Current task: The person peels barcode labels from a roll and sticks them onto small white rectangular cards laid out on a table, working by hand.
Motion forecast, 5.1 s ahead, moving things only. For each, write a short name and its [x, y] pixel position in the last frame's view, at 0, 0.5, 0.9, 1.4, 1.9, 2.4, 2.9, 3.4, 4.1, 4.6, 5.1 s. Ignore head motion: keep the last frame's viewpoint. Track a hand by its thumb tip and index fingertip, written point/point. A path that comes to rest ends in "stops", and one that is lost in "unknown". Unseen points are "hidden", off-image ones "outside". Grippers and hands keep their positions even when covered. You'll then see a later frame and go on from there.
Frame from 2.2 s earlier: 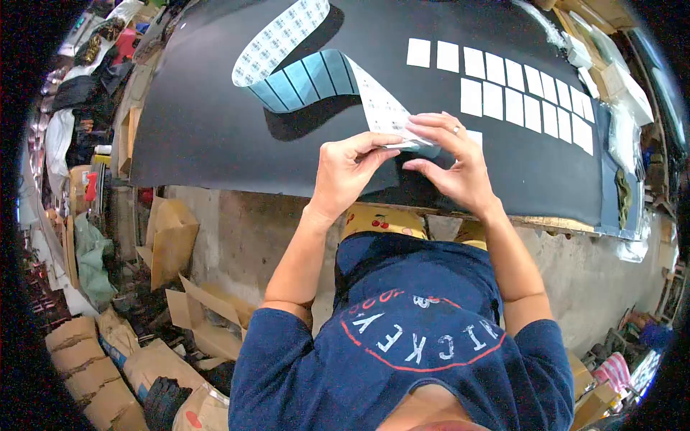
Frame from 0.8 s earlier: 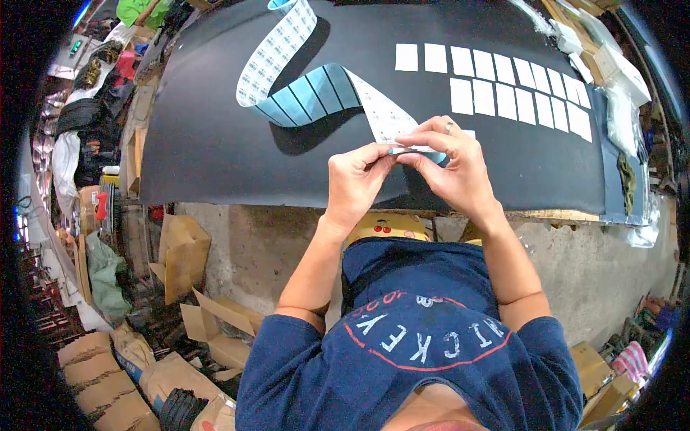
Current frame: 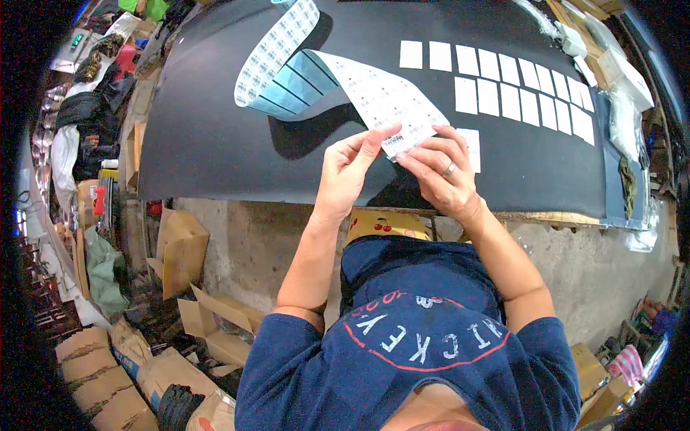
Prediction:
roll of barcode labels with blue backing: [307, 75] [281, 84] [284, 84] [283, 85] [283, 86] [284, 87] [283, 88] [280, 86] [294, 79] [289, 90] [265, 96]
small white card: [466, 95] [466, 95] [466, 95] [466, 95] [468, 99] [466, 147] stops
white barcode label: [397, 145] [403, 167] [472, 94] [468, 97] [469, 99] [467, 149] [467, 148] hidden hidden hidden [470, 145]
left hand: [377, 133]/[396, 128] [361, 138]/[356, 123] [355, 143]/[352, 131] [355, 145]/[352, 131] [355, 145]/[352, 130] [356, 145]/[350, 132] [355, 145]/[350, 131] [356, 148]/[350, 132] [369, 156]/[362, 130] [391, 156]/[390, 134] [376, 142]/[374, 114]
right hand: [417, 170]/[403, 157] [426, 183]/[413, 174] [472, 92]/[471, 85] [468, 93]/[467, 87] [467, 94]/[466, 92] [468, 145]/[467, 142] [471, 148]/[472, 116] [439, 184]/[465, 140] stops

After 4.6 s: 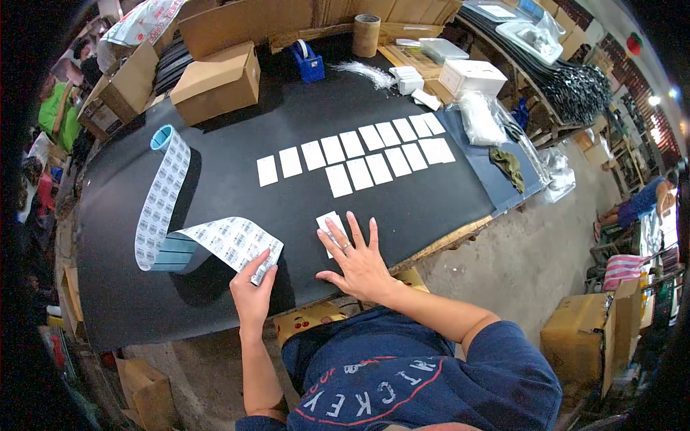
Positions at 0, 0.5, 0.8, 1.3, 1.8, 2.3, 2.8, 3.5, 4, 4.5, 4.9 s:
roll of barcode labels with blue backing: [181, 241] [166, 252] [162, 252] [157, 249] [174, 243] [189, 238] [213, 243] [215, 241] [225, 236] [230, 235] [215, 227]
left hand: [274, 268]/[266, 251] [256, 263]/[246, 242] [250, 263]/[239, 244] [239, 270]/[223, 245] [254, 281]/[238, 248] [264, 283]/[249, 248] [276, 263]/[266, 240] [302, 248]/[304, 226] [315, 239]/[316, 222] [325, 242]/[324, 224] [299, 238]/[283, 198]
right hand: [320, 275]/[323, 232] [319, 274]/[322, 231] [315, 268]/[319, 221] [259, 254]/[244, 227] [263, 272]/[247, 247] [276, 273]/[263, 255] [292, 258]/[291, 249] [317, 243]/[317, 236] [328, 237]/[328, 233] [335, 237]/[334, 230] [343, 227]/[340, 219]

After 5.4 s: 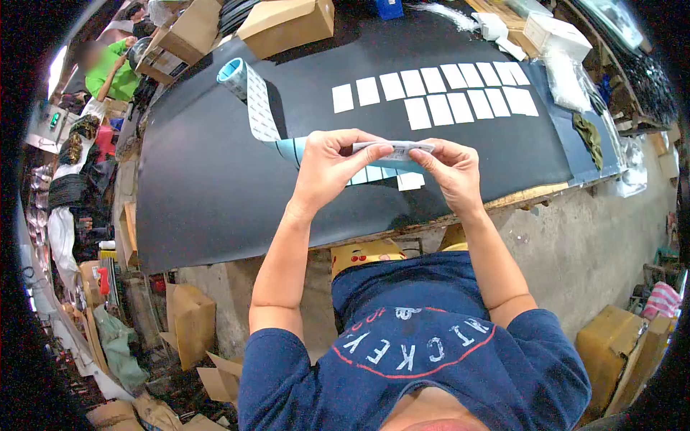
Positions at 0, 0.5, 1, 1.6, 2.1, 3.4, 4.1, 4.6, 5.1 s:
roll of barcode labels with blue backing: [287, 149] [290, 173] [288, 175] [268, 157] [284, 181] [308, 140] [310, 179] [320, 187] [309, 183]
left hand: [382, 151]/[382, 146] [366, 177]/[365, 176] [358, 181]/[357, 183] [329, 166]/[324, 151] [258, 50]/[227, 51] [245, 131]/[251, 124] [346, 265]/[336, 258] [360, 266]/[348, 256] [361, 269]/[296, 228]
right hand: [413, 156]/[410, 151] [383, 180]/[382, 180] [379, 178]/[377, 183] [381, 199]/[379, 200] [366, 270]/[354, 270] [372, 211]/[369, 205] [373, 260]/[363, 217] [393, 265]/[385, 229] [378, 257]/[369, 233]

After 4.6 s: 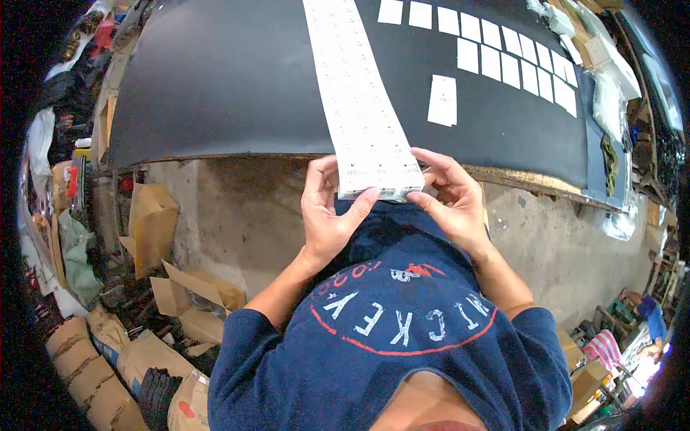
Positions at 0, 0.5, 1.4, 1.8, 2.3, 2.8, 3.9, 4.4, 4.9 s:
roll of barcode labels with blue backing: [351, 82] [342, 71] [339, 51] [337, 42] [340, 38] [340, 34] [359, 33] [356, 27] [351, 32]
left hand: [372, 188]/[359, 173] [376, 192]/[307, 120] [380, 137]/[379, 122] [383, 128]/[380, 113] [387, 129]/[382, 118] [386, 127]/[383, 116] [411, 141]/[409, 113] [412, 146]/[409, 113] [407, 151]/[402, 112]
right hand: [410, 199]/[412, 155] [395, 184]/[393, 153] [392, 138]/[395, 133] [395, 126]/[395, 123] [399, 129]/[397, 121] [395, 124]/[395, 119] [436, 137]/[427, 122] stops

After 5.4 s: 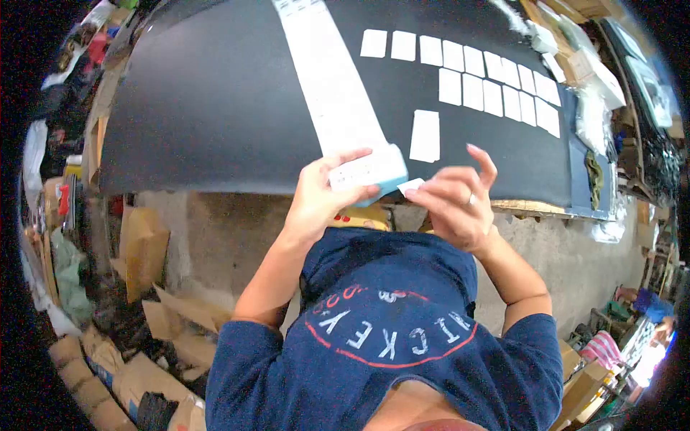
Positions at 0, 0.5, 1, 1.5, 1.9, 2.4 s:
small white card: [450, 86] [450, 86] [450, 86] [449, 86] [433, 120] [425, 132]
white barcode label: [411, 186] [456, 83] [451, 86] [450, 86] [434, 122] [427, 131]
left hand: [376, 193]/[369, 155] [366, 204]/[362, 171] stops
right hand: [426, 202]/[413, 193] [457, 77]/[455, 74] [451, 81]/[450, 77] [449, 83]/[447, 78] [435, 119]/[431, 112] [428, 132]/[425, 120]

